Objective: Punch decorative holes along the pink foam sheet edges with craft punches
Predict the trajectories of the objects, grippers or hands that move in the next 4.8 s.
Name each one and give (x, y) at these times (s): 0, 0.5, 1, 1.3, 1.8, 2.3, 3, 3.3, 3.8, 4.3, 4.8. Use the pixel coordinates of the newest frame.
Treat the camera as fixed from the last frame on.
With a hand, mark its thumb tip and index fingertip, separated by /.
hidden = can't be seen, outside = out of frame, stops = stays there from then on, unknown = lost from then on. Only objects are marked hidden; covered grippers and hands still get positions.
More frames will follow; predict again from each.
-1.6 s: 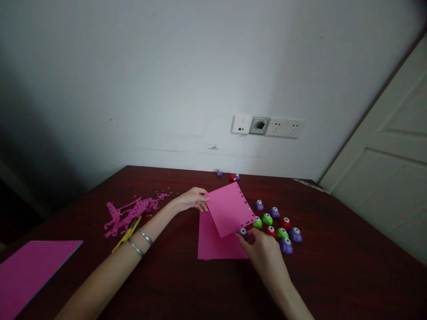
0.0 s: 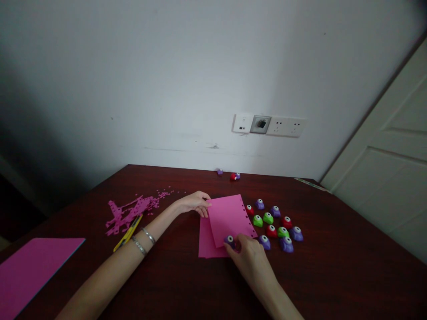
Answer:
left hand: (214, 207)/(211, 205) (211, 212)/(211, 211) (216, 216)/(223, 214) (213, 221)/(224, 216) (212, 220)/(226, 216) (211, 219)/(225, 217) (231, 233)/(219, 244) (236, 239)/(223, 251) (237, 242)/(221, 251) (236, 241)/(220, 247) (236, 241)/(220, 246)
right hand: (230, 242)/(234, 248) (226, 244)/(233, 250) (241, 250)/(233, 231) (235, 260)/(229, 232) (233, 256)/(227, 233) (231, 255)/(226, 234) (224, 240)/(242, 251) (224, 242)/(242, 252) (222, 243)/(239, 252) unknown

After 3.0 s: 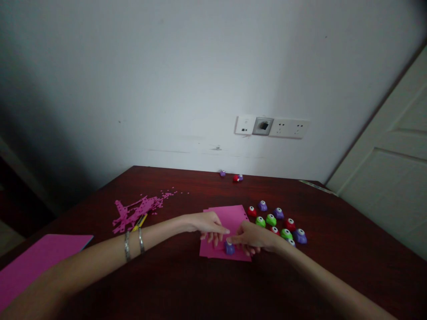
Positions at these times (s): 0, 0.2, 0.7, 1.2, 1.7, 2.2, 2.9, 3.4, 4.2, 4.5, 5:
purple craft punch: (230, 248) (230, 248) (230, 246) (230, 245) (231, 245) (231, 244) (230, 247) (230, 248) (230, 246) (233, 238) (237, 233)
left hand: (232, 233)/(221, 244) (237, 239)/(225, 250) (238, 242)/(223, 251) (237, 241)/(221, 247) (238, 240)/(222, 246) (238, 241)/(222, 246) (234, 241)/(222, 242) (223, 234)/(222, 226) (223, 235)/(222, 225) (221, 199)/(214, 207) (224, 202)/(218, 207)

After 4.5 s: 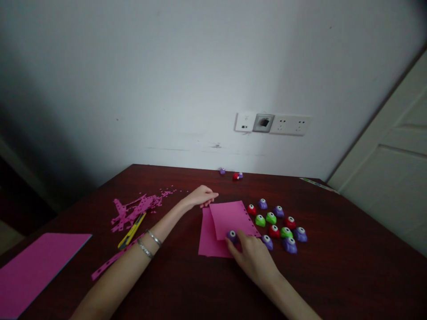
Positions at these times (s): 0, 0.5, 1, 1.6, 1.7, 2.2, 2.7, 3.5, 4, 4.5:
left hand: (220, 197)/(213, 205) (224, 200)/(217, 206) (227, 207)/(221, 210) (227, 210)/(218, 213) (226, 212)/(216, 217) (222, 216)/(212, 220) (229, 220)/(220, 229) (237, 233)/(223, 240) stops
right hand: (231, 239)/(236, 245) (233, 234)/(238, 240) (233, 234)/(238, 240) (234, 234)/(239, 240) (232, 236)/(238, 242) (228, 241)/(235, 246) (229, 230)/(246, 247) (227, 235)/(239, 241) (232, 236)/(237, 237) (230, 234)/(239, 234)

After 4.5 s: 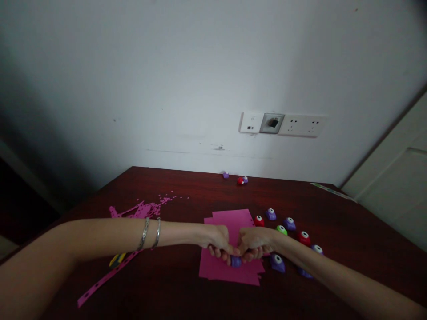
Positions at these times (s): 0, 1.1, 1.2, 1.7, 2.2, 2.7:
pink foam sheet with punched edges: (236, 229) (239, 237) stops
purple craft punch: (236, 260) (235, 259) (235, 260) (237, 279) (307, 278) (309, 289)
left hand: (247, 260)/(228, 262) (228, 252)/(230, 236) stops
right hand: (235, 258)/(247, 259) (233, 264)/(242, 269) (233, 264)/(241, 269) (238, 282)/(242, 289) (302, 282)/(310, 293) (305, 292)/(312, 298)

